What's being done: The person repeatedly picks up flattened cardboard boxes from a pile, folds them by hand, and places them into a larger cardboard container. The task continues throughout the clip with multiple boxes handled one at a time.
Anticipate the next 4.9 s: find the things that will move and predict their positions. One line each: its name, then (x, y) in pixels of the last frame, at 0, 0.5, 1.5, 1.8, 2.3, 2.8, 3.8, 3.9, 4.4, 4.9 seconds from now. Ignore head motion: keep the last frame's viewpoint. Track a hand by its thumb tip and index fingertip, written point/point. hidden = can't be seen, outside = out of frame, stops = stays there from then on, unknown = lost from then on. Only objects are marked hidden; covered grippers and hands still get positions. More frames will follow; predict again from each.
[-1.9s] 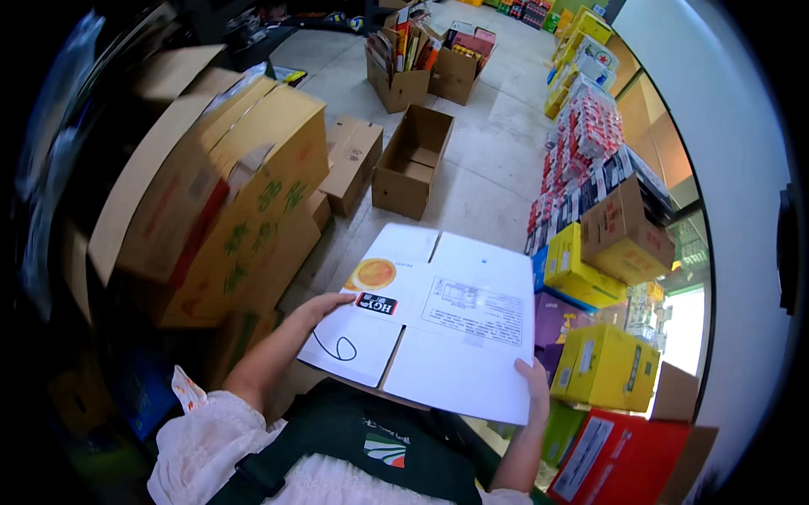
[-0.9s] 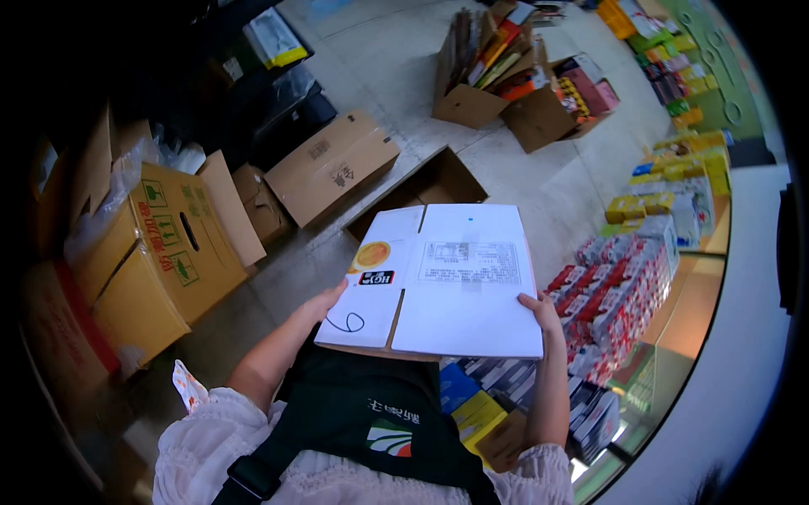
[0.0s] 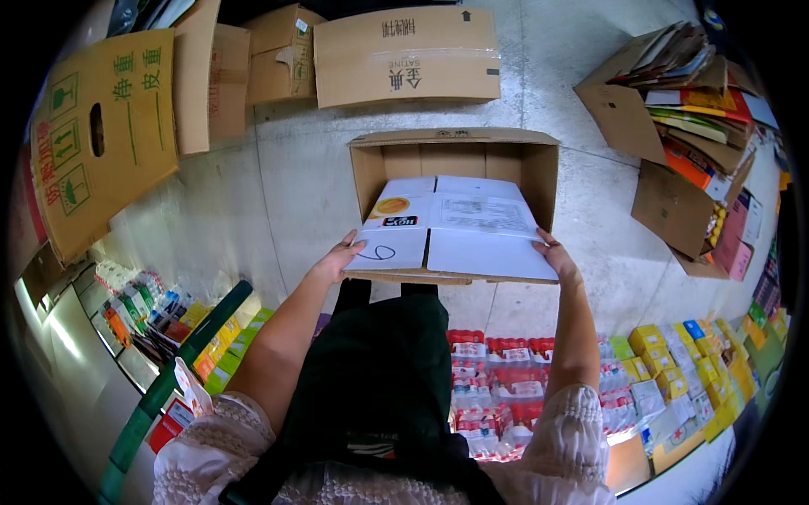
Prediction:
white flattened carton bundle: (449, 230) (422, 221) (303, 277) hidden hidden hidden hidden hidden hidden hidden
orange and white carton with green round logo: hidden hidden (139, 380) (139, 380) (139, 380) (146, 379) (128, 393) (134, 386) (149, 369) (138, 382)
left hand: (366, 239)/(363, 237) (396, 260)/(393, 250) (260, 346)/(265, 343) (211, 318)/(214, 318) (168, 359)/(171, 357) (186, 365)/(192, 361) (119, 358)/(123, 373) (120, 352)/(123, 362) (126, 342)/(127, 341) (147, 353)/(151, 359)
right hand: (533, 241)/(534, 231) (500, 242)/(510, 228) (290, 304)/(295, 287) (186, 233)/(188, 219) (125, 271)/(127, 266) (122, 313)/(126, 312) (149, 344)/(155, 345) (142, 341)/(148, 340) (133, 338)/(137, 336) (145, 352)/(149, 360)

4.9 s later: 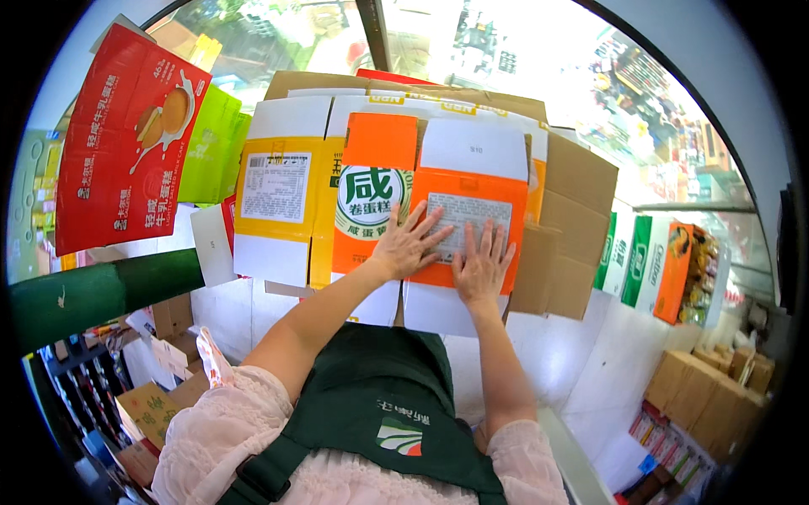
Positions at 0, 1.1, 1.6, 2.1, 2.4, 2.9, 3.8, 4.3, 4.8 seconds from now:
orange and white carton with green round logo: (430, 221) (449, 209) (460, 206) (463, 222) (479, 227) (522, 200) (404, 205) (414, 232) (242, 331)
yellow and white durian cake carton: (319, 196) (319, 196) (353, 203) (269, 226) (352, 227) (408, 213) hidden hidden (163, 239)
left hand: (438, 255)/(451, 227) (426, 248)/(419, 224) (254, 198)/(249, 190) (178, 216)/(187, 150) (402, 210)/(376, 158) (412, 220)/(414, 194) (343, 229)/(329, 216) (340, 265)/(337, 247) (256, 414)/(235, 377)
right hand: (461, 254)/(471, 225) (429, 298)/(444, 255) (466, 290)/(482, 239) (434, 287)/(445, 242) (430, 278)/(436, 245) (499, 303)/(526, 245) (472, 231)/(516, 213) (479, 238)/(487, 228) (363, 343)/(349, 291)

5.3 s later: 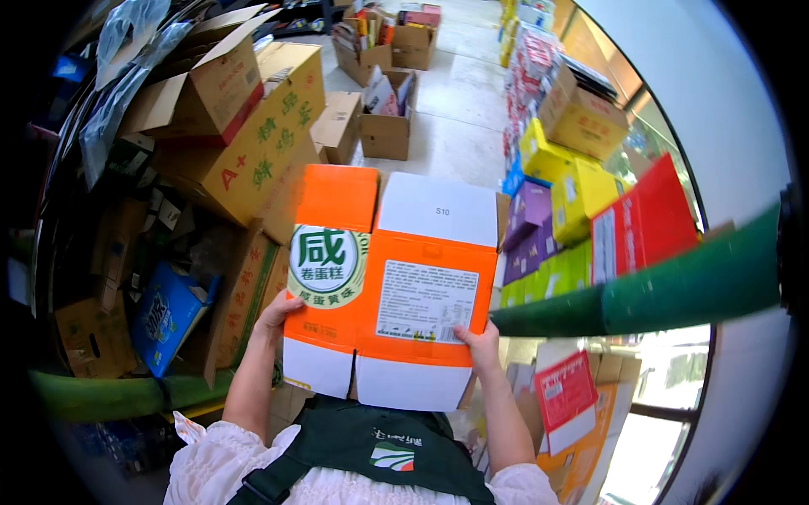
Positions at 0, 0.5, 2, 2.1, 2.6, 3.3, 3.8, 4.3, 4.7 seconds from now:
orange and white carton with green round logo: (389, 288) (414, 180) (406, 80) (407, 82) (408, 92) (389, 100) (389, 100) hidden hidden
yellow and white durian cake carton: hidden hidden (445, 85) (448, 84) (438, 99) (398, 103) (398, 103) hidden hidden
left hand: (303, 300)/(320, 279) (357, 161)/(364, 162) (390, 75)/(396, 77) (391, 76)/(397, 79) (388, 89)/(394, 91) (417, 87)/(418, 91) (439, 130)/(440, 133) (447, 242)/(444, 246) (505, 356)/(491, 356)
right hand: (456, 327)/(462, 313) (490, 181)/(480, 182) (411, 44)/(408, 49) (413, 48)/(410, 54) (413, 61)/(412, 68) (415, 80)/(414, 82) (418, 94)/(418, 98) (377, 158)/(373, 167) (323, 229)/(322, 236)

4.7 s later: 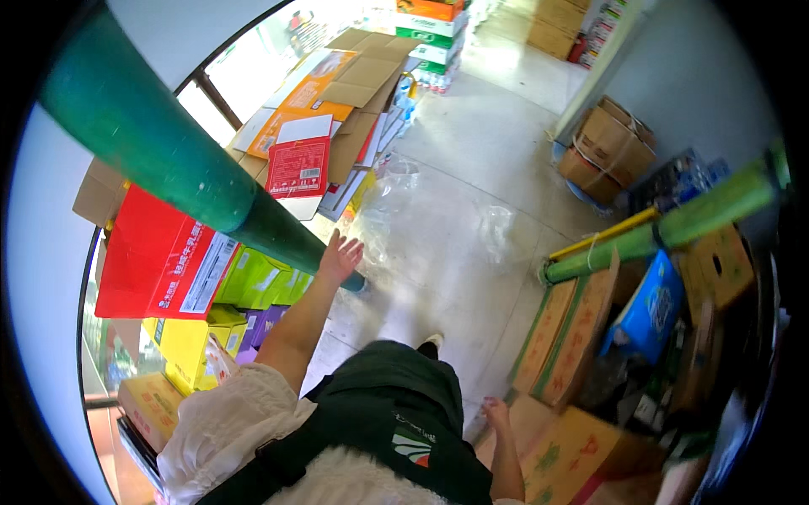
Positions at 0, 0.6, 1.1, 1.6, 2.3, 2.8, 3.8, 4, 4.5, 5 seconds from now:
small red carton with white flaps: (298, 165) (299, 158) (293, 111) (332, 63) (344, 59) (326, 72) (360, 37) (355, 32) (321, 70) (315, 52)
small plain brown cardboard piece: (359, 81) (359, 81) (359, 81) (368, 67) (410, 71) (394, 91) (420, 41) (415, 47) (387, 97) (390, 83)
orange-yellow carton with cream cake picture: (301, 98) (301, 98) (301, 98) (301, 98) (301, 98) (308, 102) (332, 93) (332, 96) (340, 69) (337, 59)
left hand: (334, 230)/(345, 236) (310, 201)/(326, 200) (301, 179)/(300, 181) (293, 120)/(301, 125) (302, 131)/(298, 144) (290, 153)/(284, 167) (358, 95)/(340, 94) (361, 100)/(343, 98) (317, 131)/(314, 141) (324, 105)/(317, 117)
right hand: (480, 402)/(482, 395) (462, 185)/(459, 182) (399, 95)/(399, 102) (392, 84)/(389, 83) (375, 69)/(372, 70) (356, 80)/(357, 82) (389, 40)/(386, 37) (388, 31)/(382, 29) (350, 86)/(350, 86) (346, 83)/(341, 82)

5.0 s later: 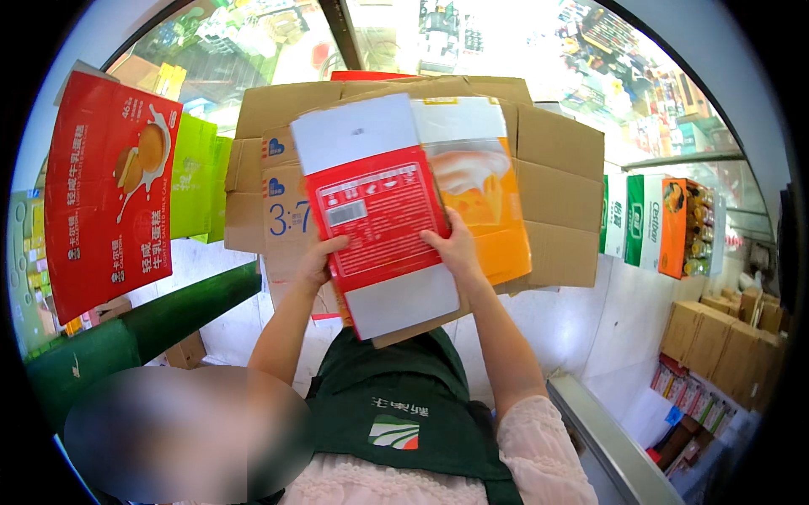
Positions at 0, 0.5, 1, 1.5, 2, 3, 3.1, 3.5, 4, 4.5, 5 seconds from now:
small red carton with white flaps: (377, 217) (209, 270) (243, 260) (275, 245) (246, 215) hidden hidden hidden hidden hidden hidden
small plain brown cardboard piece: (423, 328) (311, 337) (336, 340) (346, 326) hidden hidden hidden hidden hidden hidden hidden
orange-yellow carton with cream cake picture: (465, 196) (290, 178) (341, 203) (363, 214) (453, 257) (388, 199) (384, 202) (352, 251) (235, 367) (225, 425) (221, 441)
brown carton printed with blue 3:7: (293, 208) (419, 201) (448, 205) (591, 180) (338, 221) (296, 233) (290, 235) (264, 288) (224, 429) (246, 459) (186, 404)
cardboard sheet with brown back and orange printed front: hidden hidden hidden (425, 203) (425, 203) (436, 180) (438, 179) (406, 193) (305, 286) (217, 393) (132, 430)
left hand: (345, 239)/(342, 218) (195, 308)/(204, 281) (215, 300)/(221, 272) (240, 268)/(248, 248) (257, 246)/(271, 237) (227, 300)/(233, 273) (222, 310)/(227, 281) (241, 408)/(230, 377) (276, 500)/(259, 482) (278, 499)/(270, 488) (197, 433)/(196, 427)
right hand: (425, 232)/(438, 208) (478, 219)/(506, 198) (503, 214)/(509, 201) (634, 294)/(653, 284) (370, 350)/(367, 342) (485, 216)/(509, 196) (488, 215)/(516, 194) (465, 211)/(466, 198) (470, 288)/(458, 254) (253, 376)/(246, 370) (150, 401)/(139, 404)

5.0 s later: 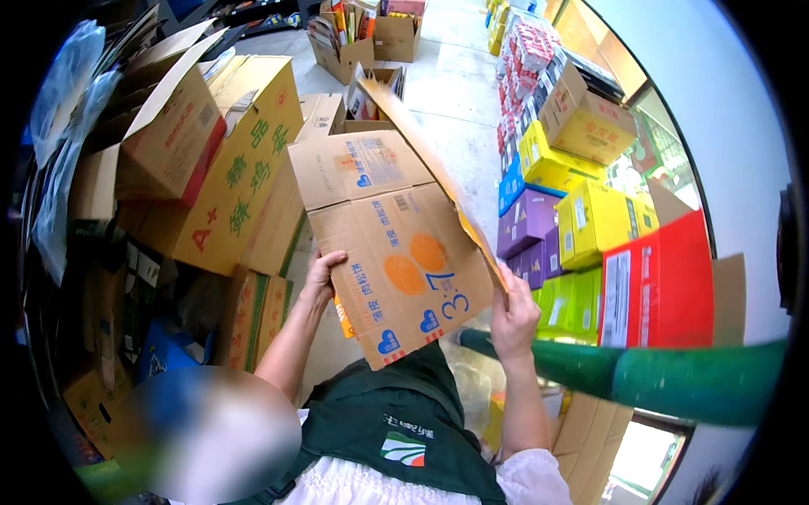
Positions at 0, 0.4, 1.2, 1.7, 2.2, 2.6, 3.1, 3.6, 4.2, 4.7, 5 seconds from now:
orange-yellow carton with cream cake picture: (344, 318) (363, 215) (336, 82) (323, 80) (355, 91) hidden hidden hidden (417, 40) (410, 71) (406, 96)
brown carton printed with blue 3:7: (386, 240) (388, 146) (335, 57) (336, 78) (359, 95) (354, 98) (339, 105) (383, 61) (391, 78) (387, 96) (386, 113)
cardboard sheet with brown back and orange printed front: (436, 177) (528, 94) (430, 17) (370, 34) (363, 74) (360, 97) hidden hidden hidden hidden hidden
left hand: (343, 255)/(341, 239) (355, 160)/(343, 156) (327, 64)/(312, 65) (344, 77)/(325, 83) (376, 84)/(358, 94) (373, 80)/(357, 93) (349, 79)/(342, 97) (368, 79)/(373, 82) (371, 92)/(377, 96) (367, 107)/(373, 111) (366, 126)/(373, 129)
right hand: (500, 290)/(505, 264) (545, 152)/(548, 153) (471, 13)/(464, 11) (387, 29)/(382, 30) (371, 63)/(368, 66) (362, 89)/(353, 91) (381, 98)/(372, 100) unknown

